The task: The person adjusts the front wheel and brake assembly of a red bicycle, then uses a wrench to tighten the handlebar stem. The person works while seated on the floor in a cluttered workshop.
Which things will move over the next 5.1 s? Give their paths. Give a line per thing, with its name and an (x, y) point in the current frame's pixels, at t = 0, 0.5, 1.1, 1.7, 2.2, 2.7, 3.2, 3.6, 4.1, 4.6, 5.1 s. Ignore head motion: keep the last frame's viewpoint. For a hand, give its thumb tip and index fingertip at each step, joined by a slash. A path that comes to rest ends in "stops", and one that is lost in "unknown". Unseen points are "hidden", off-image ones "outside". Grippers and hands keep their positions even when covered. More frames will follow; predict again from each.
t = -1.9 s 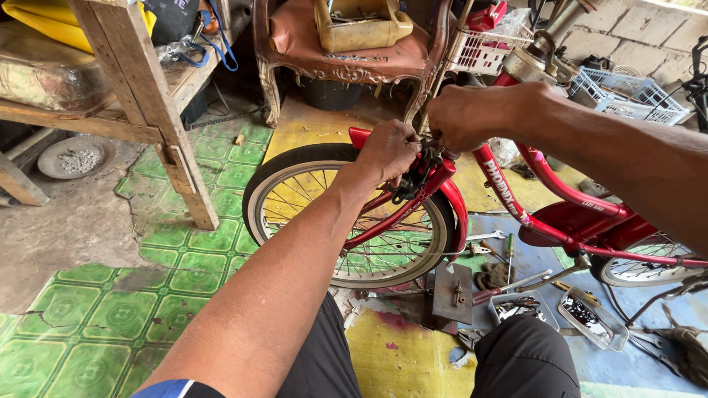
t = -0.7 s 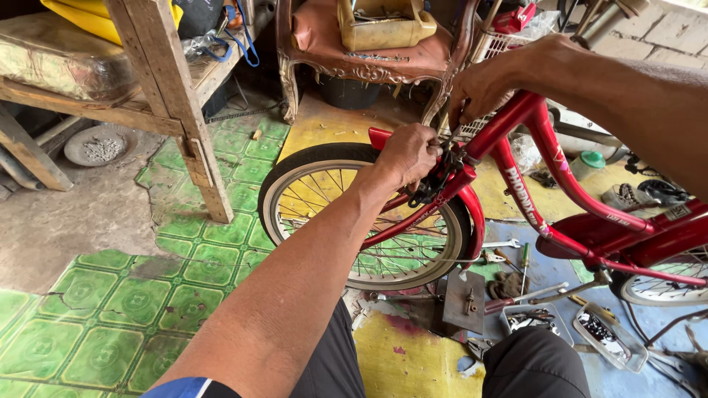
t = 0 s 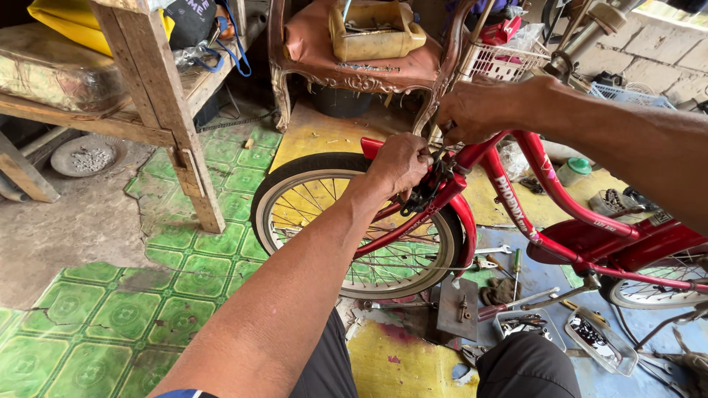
small open-ended wrench: (440, 137) hidden hidden (486, 207) (485, 219) (488, 222) (453, 228) (437, 226) (435, 223) (434, 221) (428, 218)
left hand: (429, 157)/(423, 168) (427, 159)/(426, 170) (428, 157)/(430, 160) (418, 159)/(421, 153) (413, 157)/(415, 162) (398, 203)/(390, 195) (406, 211)/(397, 130) (389, 203)/(389, 157) (385, 205)/(387, 166) (382, 201)/(380, 170) (383, 197)/(385, 175)
right hand: (452, 142)/(459, 136) (455, 154)/(458, 147) (462, 133)/(475, 139) (491, 219)/(496, 232) (473, 229)/(481, 247) (458, 226)/(471, 227) (425, 228)/(430, 233) (408, 215)/(413, 215) (405, 211)/(408, 215) stops

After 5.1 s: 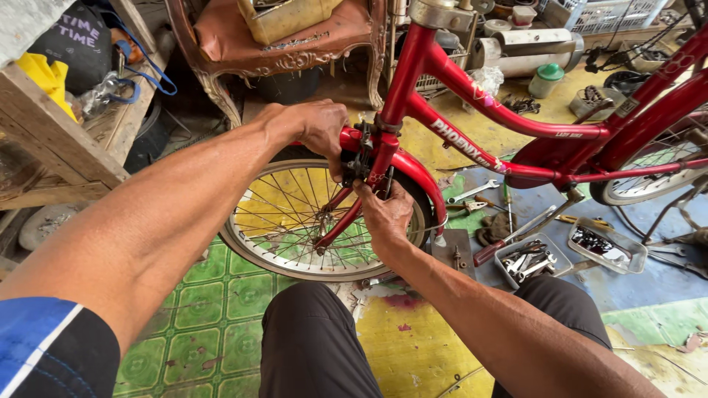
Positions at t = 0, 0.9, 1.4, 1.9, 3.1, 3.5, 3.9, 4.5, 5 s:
small open-ended wrench: (388, 186) (388, 187) (391, 191) (388, 189) (449, 230) (444, 254) (444, 253) stops
left hand: (334, 179)/(330, 155) (333, 181)/(324, 151) (332, 184)/(321, 156) (333, 179)/(318, 151) (338, 153)/(342, 121) (349, 150)/(347, 124) (355, 153)/(348, 129) (363, 176)/(352, 146) (349, 176)/(343, 168)
right hand: (357, 185)/(368, 191) (358, 182)/(370, 196) (358, 185)/(366, 193) (358, 183)/(367, 193) (439, 223)/(440, 237) (446, 261)/(446, 266) (443, 263)/(450, 268) (436, 256)/(444, 266) (433, 259)/(441, 269)

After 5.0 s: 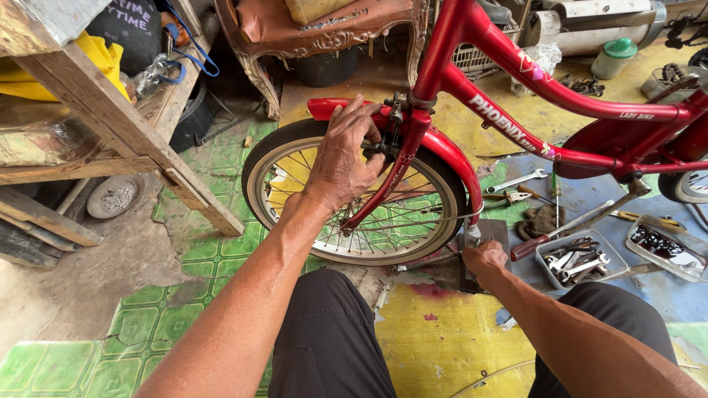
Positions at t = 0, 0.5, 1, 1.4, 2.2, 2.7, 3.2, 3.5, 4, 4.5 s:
small open-ended wrench: (473, 240) (473, 238) (473, 239) (475, 259) stops
left hand: (377, 155)/(371, 147) (382, 162)/(373, 140) (382, 161)/(370, 143) (394, 152)/(378, 117) (430, 123)/(372, 73) outside outside outside outside outside
right hand: (466, 250)/(474, 261) (466, 253)/(476, 255) (466, 256)/(475, 254) (490, 215)/(494, 216) outside outside outside outside outside outside

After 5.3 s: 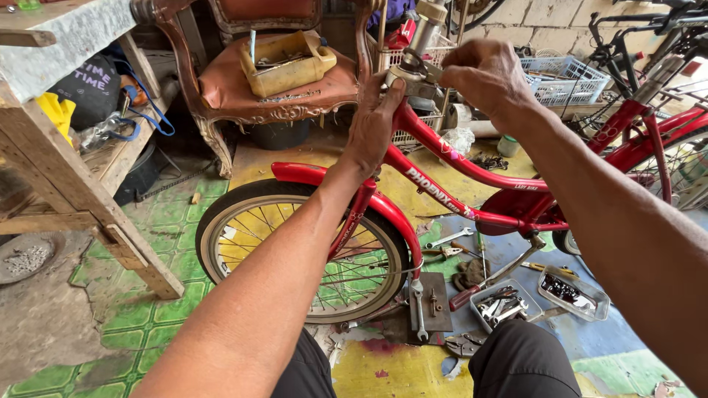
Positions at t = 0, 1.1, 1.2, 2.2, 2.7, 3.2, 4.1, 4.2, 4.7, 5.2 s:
red bicycle: (456, 206) (457, 214) (455, 216) (479, 247) stops
left hand: (396, 81)/(395, 72) (398, 69)/(396, 64) (397, 69)/(391, 63) outside/(313, 59) outside outside outside outside outside outside
right hand: (442, 78)/(446, 65) (445, 75)/(444, 77) (442, 72)/(442, 75) outside/(375, 27) outside outside outside outside outside outside

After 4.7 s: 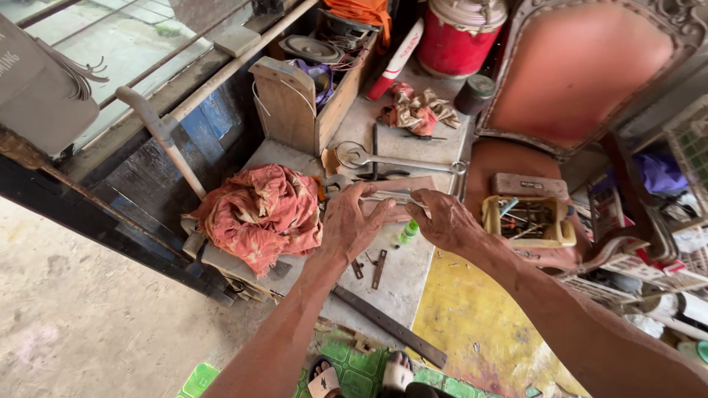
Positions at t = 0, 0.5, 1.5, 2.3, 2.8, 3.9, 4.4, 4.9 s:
large silver combination wrench: (400, 163) (400, 163) (400, 163) (389, 163) (403, 151) (541, 263) outside outside
left hand: (394, 203)/(372, 191) (389, 188)/(369, 179) (371, 190)/(352, 187) (354, 214)/(331, 212) (360, 205)/(341, 201) (509, 247)/(493, 229) outside/(622, 366) outside
right hand: (409, 207)/(417, 199) (402, 183)/(406, 177) (400, 180)/(403, 163) (400, 173)/(405, 165) (411, 161)/(418, 156) (535, 285)/(543, 289) outside outside

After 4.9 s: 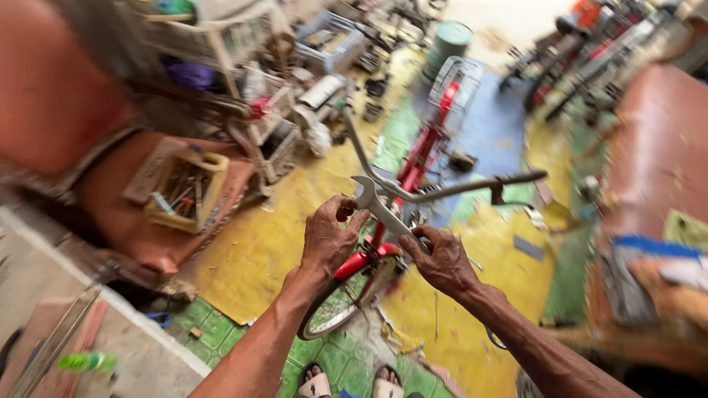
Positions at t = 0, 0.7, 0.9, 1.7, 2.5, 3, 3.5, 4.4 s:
large silver combination wrench: (389, 220) (428, 266) (432, 258) (438, 271) (436, 258) (428, 261) (409, 256) (404, 265)
left hand: (367, 214)/(354, 206) (395, 233)/(387, 226) (397, 220)/(389, 211) (392, 201)/(395, 196) (415, 202)/(407, 198) (423, 209)/(410, 201) (419, 223)/(420, 220) (365, 195)/(368, 202)
right hand: (402, 240)/(411, 239) (437, 284)/(444, 290) (441, 275)/(447, 279) (447, 288)/(453, 295) (444, 272)/(449, 281) (431, 276)/(435, 285) (403, 265)/(405, 278) (396, 271)/(398, 286)

